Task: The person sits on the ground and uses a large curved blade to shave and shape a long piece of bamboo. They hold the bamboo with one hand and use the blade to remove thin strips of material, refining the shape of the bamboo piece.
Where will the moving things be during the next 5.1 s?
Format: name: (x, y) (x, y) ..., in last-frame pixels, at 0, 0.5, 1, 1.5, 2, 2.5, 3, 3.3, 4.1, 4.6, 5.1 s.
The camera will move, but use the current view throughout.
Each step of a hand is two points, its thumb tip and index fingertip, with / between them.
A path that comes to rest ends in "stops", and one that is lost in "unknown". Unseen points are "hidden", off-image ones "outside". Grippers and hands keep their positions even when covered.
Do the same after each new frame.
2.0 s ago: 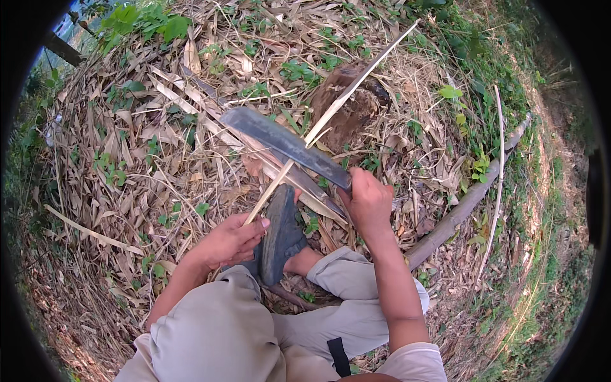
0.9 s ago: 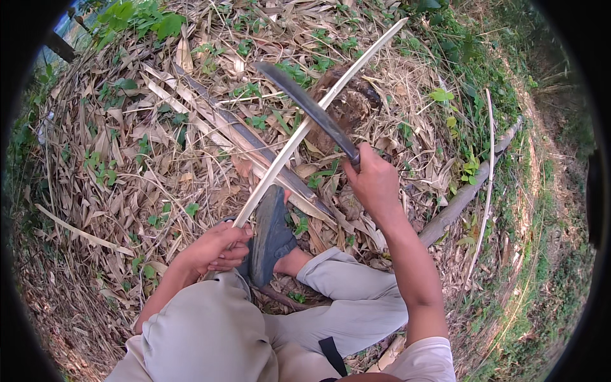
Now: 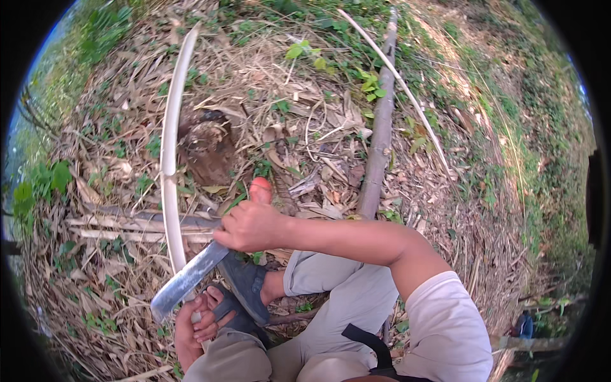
machete with orange handle: (200, 265) (196, 244) (233, 232) (235, 229) (227, 232) (236, 227) (229, 226) (239, 226) (255, 222) (336, 159) (200, 267)
long split bamboo piece with one dark side: (169, 162) (162, 154) (185, 102) (180, 126) (182, 193) hidden hidden hidden (185, 69) (172, 152) (182, 151)
left hand: (196, 296)/(199, 313) (183, 298)/(190, 305) (241, 271)/(244, 279) (295, 245)/(297, 251) (303, 248)/(304, 254) (259, 248)/(261, 254) (250, 241)/(252, 247) (249, 239)/(251, 245) (219, 244)/(222, 250) (176, 274)/(184, 287) (179, 282)/(192, 302)
right hand: (232, 226)/(236, 220) (230, 235)/(233, 228) (255, 246)/(262, 236) (259, 244)/(265, 235) (260, 246)/(263, 239) (244, 258)/(248, 250) (241, 252)/(244, 245) (235, 255)/(237, 249) (281, 229)/(284, 224) (352, 188)/(359, 187) (238, 273)/(242, 251)

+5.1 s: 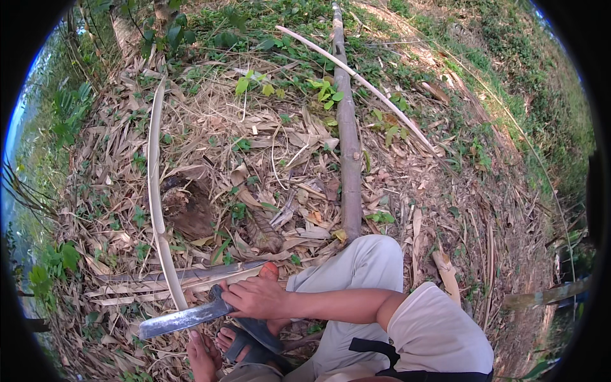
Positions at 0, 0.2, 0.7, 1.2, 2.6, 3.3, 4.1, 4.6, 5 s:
machete with orange handle: (198, 315) (198, 321) (191, 291) (192, 283) (200, 231) (199, 325) (209, 339) (195, 278) (194, 263)
long split bamboo piece with one dark side: (158, 218) (158, 230) (156, 231) (158, 229) (165, 233) (161, 234) (172, 228) (170, 240) (170, 234)
left hand: (188, 331)/(205, 345) (190, 342)/(206, 355) (191, 343)/(207, 358) (193, 345)/(209, 360) (201, 344)/(215, 359) (198, 344)/(211, 359) (208, 345)/(220, 363) (212, 346)/(224, 362) (213, 347)/(224, 365)
right hand: (232, 313)/(229, 293) (231, 309)/(231, 292) (227, 294)/(228, 276) (228, 283)/(228, 266) (233, 262)/(240, 251) (231, 302)/(230, 290) (239, 310)/(239, 301) (237, 279)/(234, 269) (233, 275)/(233, 267)

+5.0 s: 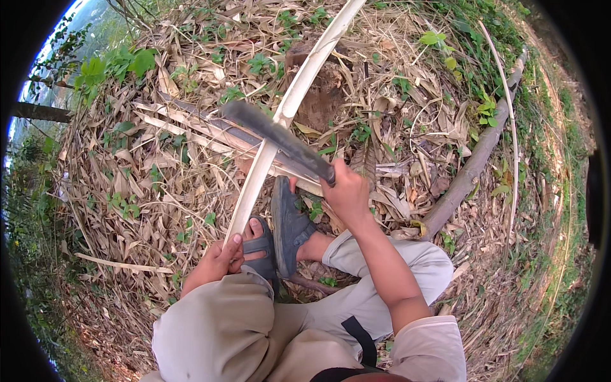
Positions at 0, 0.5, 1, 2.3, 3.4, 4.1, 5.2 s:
machete with orange handle: (288, 144) (286, 149) (248, 206) (261, 179) (299, 134) (280, 145) (281, 156)
long split bamboo piece with one dark side: (291, 101) (286, 96) (290, 97) (278, 95) (270, 87) (270, 90) (288, 115)
left hand: (239, 235)/(233, 258) (234, 230)/(230, 254) (228, 228)/(228, 250) (218, 225)/(216, 243) (219, 218)/(224, 231) (222, 187)/(226, 207) (235, 221)/(231, 246)
right hand: (315, 184)/(324, 178) (313, 190)/(324, 179) (296, 200)/(307, 193) (313, 184)/(320, 174) (317, 176)/(327, 168) (300, 191)/(312, 178) (318, 191)/(330, 185)

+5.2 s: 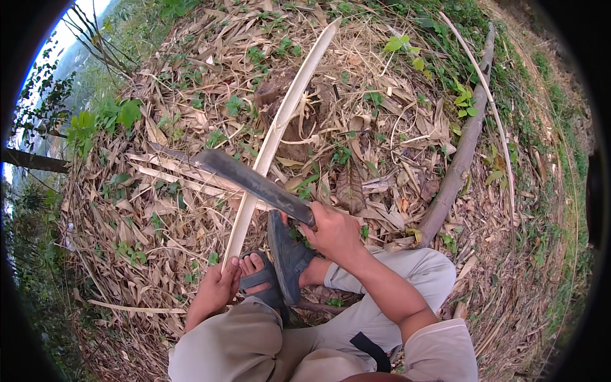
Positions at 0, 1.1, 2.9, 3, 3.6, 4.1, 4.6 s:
machete with orange handle: (267, 191) (307, 144) (267, 210) (269, 208) (267, 205) (248, 209) (271, 172)
long split bamboo piece with one dark side: (267, 151) (261, 167) (255, 166) (256, 167) (253, 169) (233, 156) (231, 155)
left hand: (235, 257)/(234, 281) (230, 270)/(231, 290) (225, 276)/(231, 299) (225, 276)/(231, 299) (225, 274)/(232, 299) (210, 268)/(220, 273) (202, 271)/(213, 287)
right hand: (308, 218)/(317, 210) (326, 186)/(336, 180) (314, 187)/(317, 184) (315, 183)/(317, 182) (314, 204)/(322, 198) (299, 187)/(304, 183) (322, 162)/(326, 158)

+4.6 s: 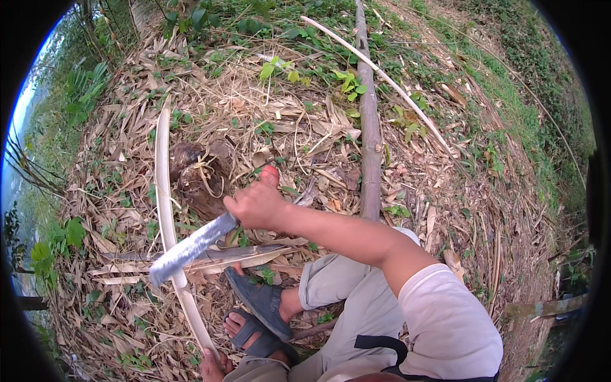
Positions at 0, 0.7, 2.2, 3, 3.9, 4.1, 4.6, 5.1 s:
machete with orange handle: (203, 239) (181, 168) (260, 105) (229, 290) (232, 292) (240, 292) (265, 276) (265, 276)
long split bamboo piece with one dark side: (169, 239) (180, 255) (210, 243) (173, 230) (175, 234) (173, 230) (175, 229) (167, 227)
left hand: (196, 348)/(214, 358) (213, 346)/(230, 364) (226, 347)/(240, 364) (202, 330)/(221, 338) (205, 333)/(221, 339) (203, 331)/(221, 340) (204, 331)/(220, 340) (198, 333)/(216, 341)
right hand: (241, 209)/(241, 205) (226, 183)/(229, 173) (273, 137)/(280, 137) (268, 286)/(264, 275) (269, 288)/(266, 278) (270, 291)/(265, 277) (258, 276)/(253, 261) (511, 213)/(508, 251)

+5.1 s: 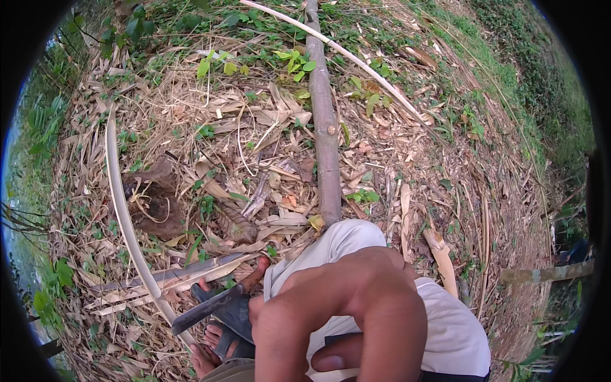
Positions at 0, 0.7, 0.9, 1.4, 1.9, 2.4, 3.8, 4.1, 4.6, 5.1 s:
machete with orange handle: (216, 303) (216, 303) (216, 303) (227, 293) (217, 288) (201, 263) (142, 237) (144, 236) (136, 193) (206, 258)
long split bamboo piece with one dark side: (136, 253) (140, 257) (147, 261) (163, 259) (155, 292) (155, 261) (159, 259) (162, 256) (163, 254) (123, 295)
left hand: (186, 348)/(204, 353) (189, 344)/(208, 349) (194, 345)/(213, 353) (204, 337)/(220, 343) (202, 342)/(203, 349) (202, 329)/(201, 334) (209, 339)/(216, 337) (216, 341)/(220, 341) (215, 339)/(218, 337) (176, 346)/(178, 350)
right hand: outside (315, 377)/outside (218, 292)/(207, 283) (253, 292)/(238, 276) (246, 289)/(232, 281) (221, 286)/(219, 280) (163, 259)/(185, 242) (167, 260)/(188, 244) (168, 216)/(194, 215) (226, 287)/(246, 290)

